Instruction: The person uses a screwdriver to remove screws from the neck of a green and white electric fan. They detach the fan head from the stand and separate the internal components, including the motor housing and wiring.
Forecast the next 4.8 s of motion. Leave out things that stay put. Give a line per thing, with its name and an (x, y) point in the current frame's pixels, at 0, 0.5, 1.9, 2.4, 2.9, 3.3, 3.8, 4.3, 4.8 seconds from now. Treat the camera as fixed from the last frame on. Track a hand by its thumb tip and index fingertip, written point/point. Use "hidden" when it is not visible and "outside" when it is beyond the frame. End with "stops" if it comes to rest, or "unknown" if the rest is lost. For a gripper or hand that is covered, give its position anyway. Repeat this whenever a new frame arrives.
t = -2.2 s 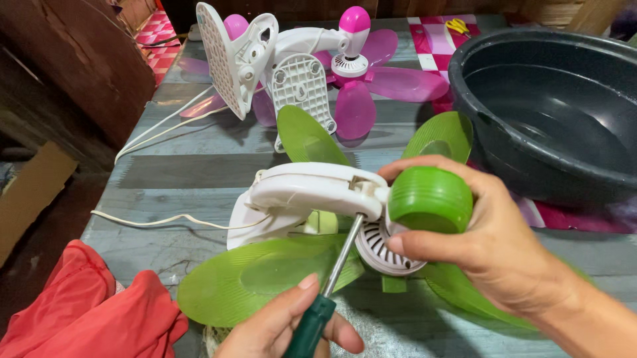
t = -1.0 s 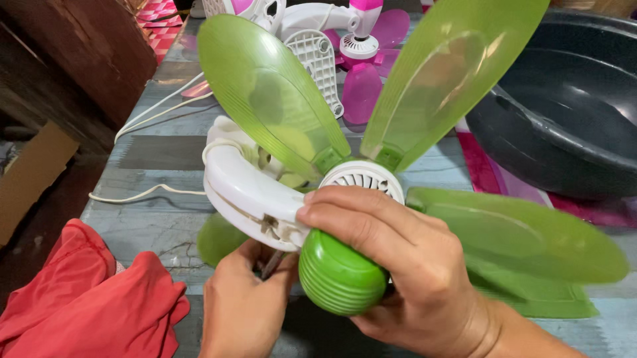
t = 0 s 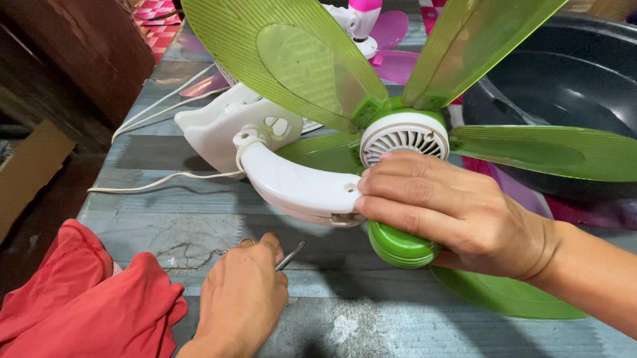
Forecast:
green and white electric fan: (388, 149) (345, 178) (376, 180) (365, 150) (363, 130) (361, 145) (387, 157) (393, 157) (396, 159)
green-handled screwdriver: (281, 265) hidden (211, 325) (211, 325) (211, 325) (211, 325) (211, 325) (290, 252) (358, 189)
left hand: (272, 279)/(273, 254) (272, 207)/(259, 135) (290, 163)/(298, 113) (311, 121)/(327, 116) (298, 165)/(316, 157) (304, 158)/(330, 152) (305, 295)/(288, 286) (256, 289)/(235, 232) (339, 207)/(334, 193)
right hand: (394, 234)/(362, 195) (353, 266)/(349, 186) (392, 129)/(358, 99) (359, 127)/(338, 65) (354, 234)/(335, 169) (365, 160)/(359, 96) (394, 122)/(389, 70) (401, 122)/(394, 71) (409, 115)/(395, 73)

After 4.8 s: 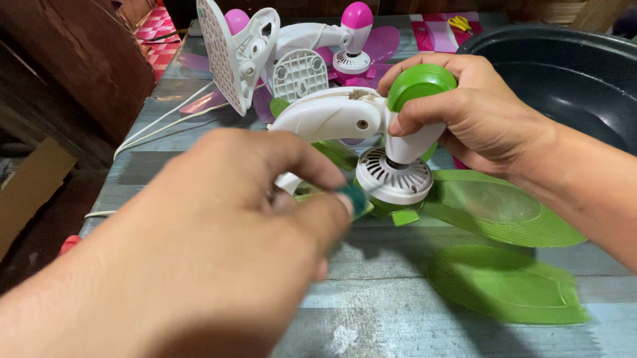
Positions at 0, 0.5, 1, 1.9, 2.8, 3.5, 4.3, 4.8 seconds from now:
green and white electric fan: (388, 169) (390, 169) (390, 168) (389, 167) (391, 165) (393, 163) (406, 157) (403, 154)
green-handled screwdriver: (350, 199) (324, 165) (327, 164) (334, 162) (343, 150) (345, 163) (354, 108) (361, 79)
left hand: (333, 217)/(328, 204) (314, 189)/(308, 174) (320, 182)/(316, 171) (324, 178)/(320, 162) (323, 191)/(305, 153) (351, 172)/(333, 187) (340, 125)/(325, 112) (342, 83)/(328, 39)
right hand: (398, 127)/(384, 88) (398, 114)/(384, 81) (396, 112)/(384, 80) (394, 111)/(383, 81) (394, 108)/(384, 78) (395, 108)/(385, 76) (403, 86)/(396, 68) (413, 85)/(402, 66)

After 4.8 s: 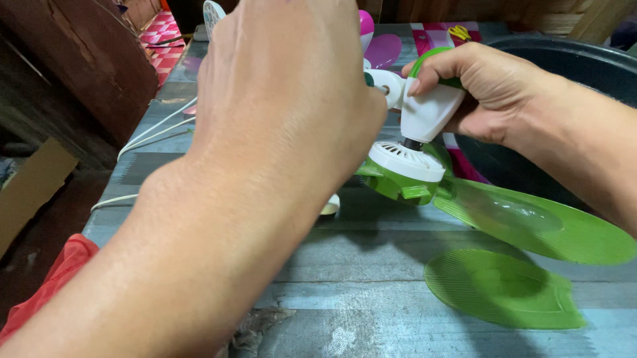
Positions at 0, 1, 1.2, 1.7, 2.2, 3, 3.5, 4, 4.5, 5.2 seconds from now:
green-handled screwdriver: (368, 81) (379, 95) (367, 107) (365, 101) (352, 100) (333, 98) (343, 94) (359, 103) (354, 113) (359, 127)
left hand: (349, 86)/(336, 44) (348, 106)/(330, 76) (336, 121)/(329, 88) (340, 114)/(330, 82) (340, 117)/(332, 87) (308, 110)/(295, 90) (326, 100)/(309, 87) (332, 115)/(305, 107) (333, 96)/(311, 104) (354, 122)/(370, 141)

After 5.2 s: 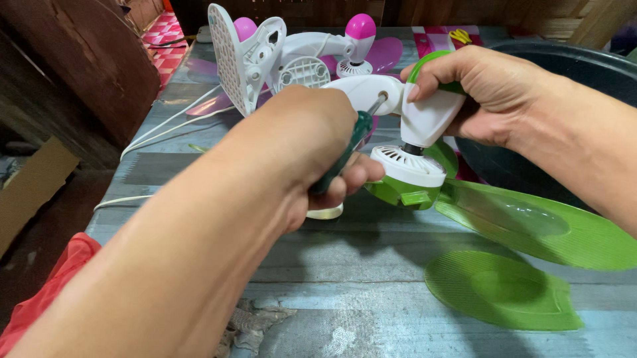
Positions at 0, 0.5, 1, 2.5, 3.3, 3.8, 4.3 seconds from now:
green and white electric fan: (407, 161) (406, 160) (405, 158) (358, 187) (332, 173) (319, 192) (334, 219)
green-handled screwdriver: (358, 131) (356, 114) (411, 185) (307, 279) stops
left hand: (353, 126)/(370, 144) (352, 126)/(318, 109) (377, 207)/(357, 235) (262, 88)/(290, 117) (246, 74)/(286, 84) (235, 78)/(262, 88) (260, 89)/(276, 108)
right hand: (414, 93)/(406, 75) (414, 92)/(406, 74) (416, 89)/(409, 72) (360, 168)/(358, 100) (340, 209)/(355, 133) (390, 150)/(344, 133) (338, 186)/(322, 156)

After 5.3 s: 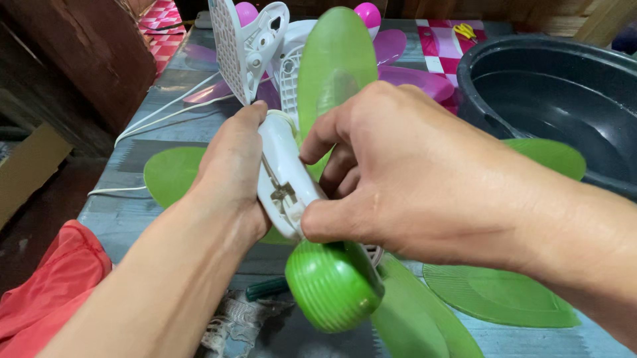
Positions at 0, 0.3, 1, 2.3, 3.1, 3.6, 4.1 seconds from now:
green and white electric fan: (323, 239) (329, 228) (343, 238) (333, 220) (356, 210) (356, 214) (363, 212)
left hand: (257, 98)/(290, 118) (269, 84)/(301, 107) (299, 108)/(308, 134) (290, 104)/(297, 126) (294, 99)/(310, 120) (295, 100)/(303, 121) (299, 84)/(297, 111)
right hand: (310, 222)/(304, 179) (324, 186)/(327, 165) (367, 174)/(345, 164) (346, 244)/(356, 170) (368, 208)/(377, 164) (374, 205)/(392, 155) (384, 209)/(371, 140)

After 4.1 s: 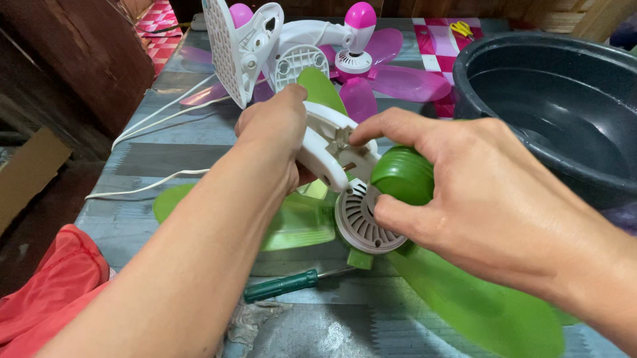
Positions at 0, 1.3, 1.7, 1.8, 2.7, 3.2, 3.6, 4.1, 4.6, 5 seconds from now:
green and white electric fan: (362, 209) (355, 208) (346, 205) (345, 204) (346, 173) (357, 180) (375, 158) (375, 151) (371, 168) (379, 177)
left hand: (298, 83)/(296, 110) (297, 99)/(274, 135) (282, 101)/(293, 119) (280, 103)/(297, 117) (259, 100)/(254, 114) (325, 74)/(350, 78) (295, 139)/(328, 70) (304, 148)/(315, 87) (316, 146)/(323, 86) (278, 97)/(293, 50)
right hand: (383, 204)/(370, 137) (363, 129)/(364, 121) (423, 207)/(410, 158) (406, 236)/(391, 164) (355, 171)/(364, 116) (358, 181)/(349, 110) (372, 144)/(364, 77) (378, 132)/(370, 66) (389, 140)/(385, 84) (402, 162)/(402, 105)

